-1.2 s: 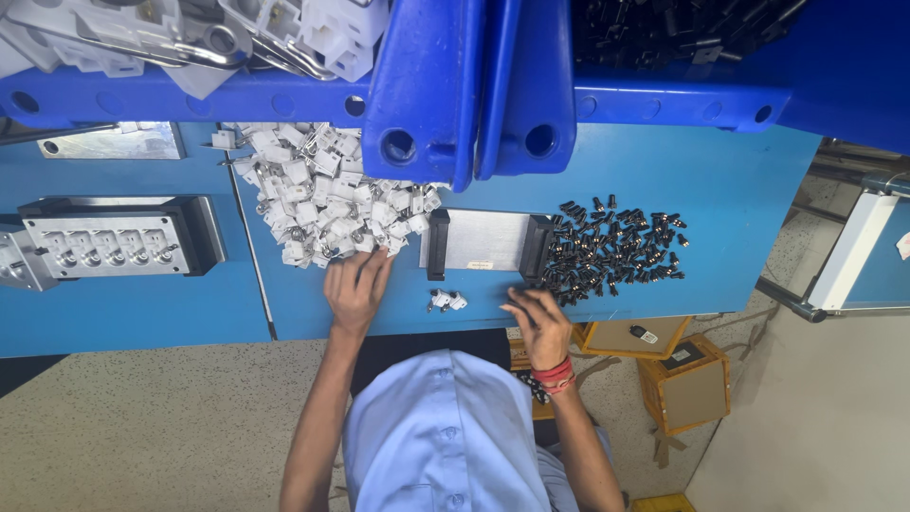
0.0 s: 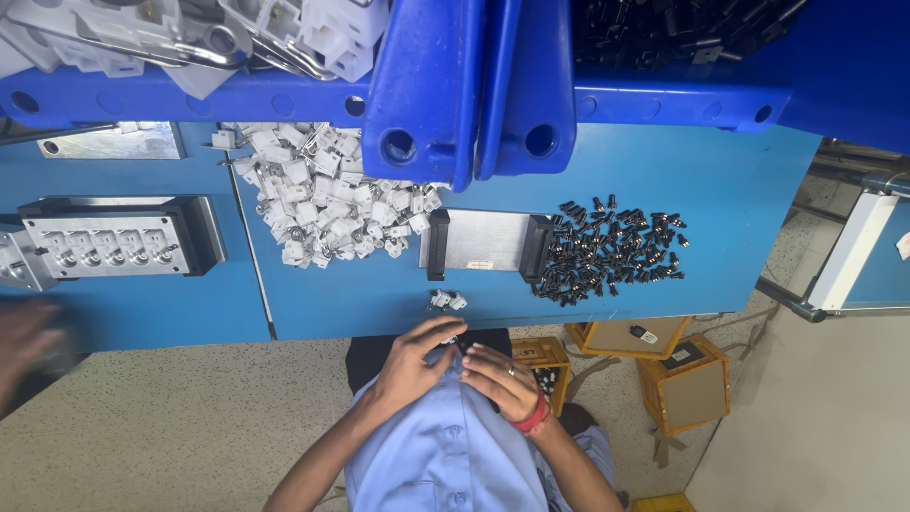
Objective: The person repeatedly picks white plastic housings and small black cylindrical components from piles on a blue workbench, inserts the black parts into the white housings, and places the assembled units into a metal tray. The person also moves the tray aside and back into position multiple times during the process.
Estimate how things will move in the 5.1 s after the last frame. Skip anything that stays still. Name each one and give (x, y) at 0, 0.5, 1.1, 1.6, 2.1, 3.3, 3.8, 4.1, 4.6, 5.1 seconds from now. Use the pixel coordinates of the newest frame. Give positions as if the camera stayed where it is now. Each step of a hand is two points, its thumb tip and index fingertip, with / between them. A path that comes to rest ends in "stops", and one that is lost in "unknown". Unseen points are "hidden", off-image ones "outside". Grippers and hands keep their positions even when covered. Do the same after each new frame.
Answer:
metal tray with five slots: hidden (121, 308) (121, 308) (121, 308) (121, 308) (434, 319) (495, 251) stops
white plastic housing: (449, 340) (428, 297) stops
white plastic housing: hidden hidden (423, 324) (464, 358) (463, 334) (565, 340) (552, 291) (535, 254) stops
white plastic housing: hidden hidden hidden hidden hidden hidden hidden hidden (436, 311) (486, 337)
small black cylindrical part: (464, 346) (417, 299) hidden hidden hidden hidden hidden hidden hidden hidden
small black cylindrical part: hidden (535, 290) (456, 350) (474, 352) hidden hidden hidden hidden hidden hidden
small black cylindrical part: hidden hidden hidden hidden hidden hidden hidden hidden (539, 289) (498, 333)
thin black-handled tool: hidden hidden hidden hidden (490, 369) hidden hidden hidden hidden (516, 342)
left hand: (452, 349)/(462, 325) (415, 304)/(411, 284) (445, 326)/(425, 320) (458, 364)/(472, 349) (462, 342)/(480, 322) (460, 349)/(452, 295) (528, 292)/(516, 225) (420, 241)/(433, 218) (441, 320)/(442, 304) (480, 343)/(487, 319)
right hand: (469, 389)/(468, 377) (531, 301)/(541, 290) (466, 362)/(466, 350) (465, 363)/(480, 351) (500, 390)/(498, 385) (551, 345)/(565, 329) (541, 300)/(558, 280) (522, 271)/(542, 242) (533, 290)/(547, 285) (489, 343)/(500, 334)

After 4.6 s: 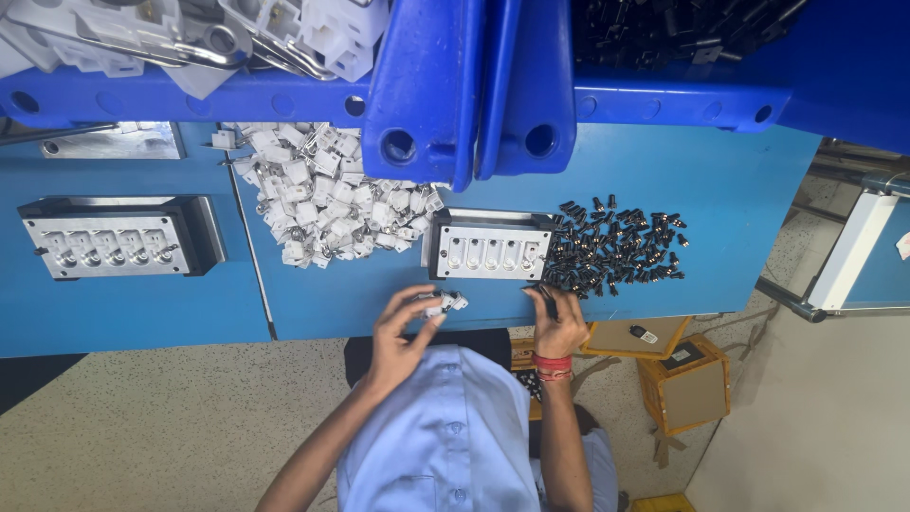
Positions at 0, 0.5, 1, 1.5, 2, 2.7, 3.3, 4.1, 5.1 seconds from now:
white plastic housing: (426, 297) (426, 297) (426, 297) (426, 297) (428, 300) (451, 276) (457, 251) stops
white plastic housing: (434, 310) (484, 337) (458, 331) (483, 333) (513, 252) stops
white plastic housing: (459, 303) (459, 303) (459, 303) (459, 303) (459, 303) (463, 299) (495, 264) hidden (494, 252)
white plastic housing: (446, 300) (446, 300) (446, 300) (446, 300) (446, 300) (446, 300) (444, 301) (480, 256) (476, 252)
small black cylindrical part: (537, 289) (496, 332) hidden hidden hidden hidden hidden hidden hidden
thin black-handled tool: hidden (514, 341) (491, 362) (503, 348) hidden hidden hidden hidden hidden
left hand: (440, 320)/(440, 303) (478, 343)/(485, 319) (461, 339)/(468, 314) (463, 361)/(476, 312) (417, 310)/(428, 288) (451, 291)/(444, 265) (447, 316)/(443, 290) (446, 318)/(456, 296) (478, 271)/(471, 259)
right hand: (531, 290)/(545, 285) (487, 343)/(498, 333) (489, 381)/(490, 375) (478, 355)/(493, 327) (506, 271)/(524, 240) (463, 312)/(471, 295) (489, 284)/(501, 255) (472, 276)/(484, 249) (540, 299)/(557, 270)

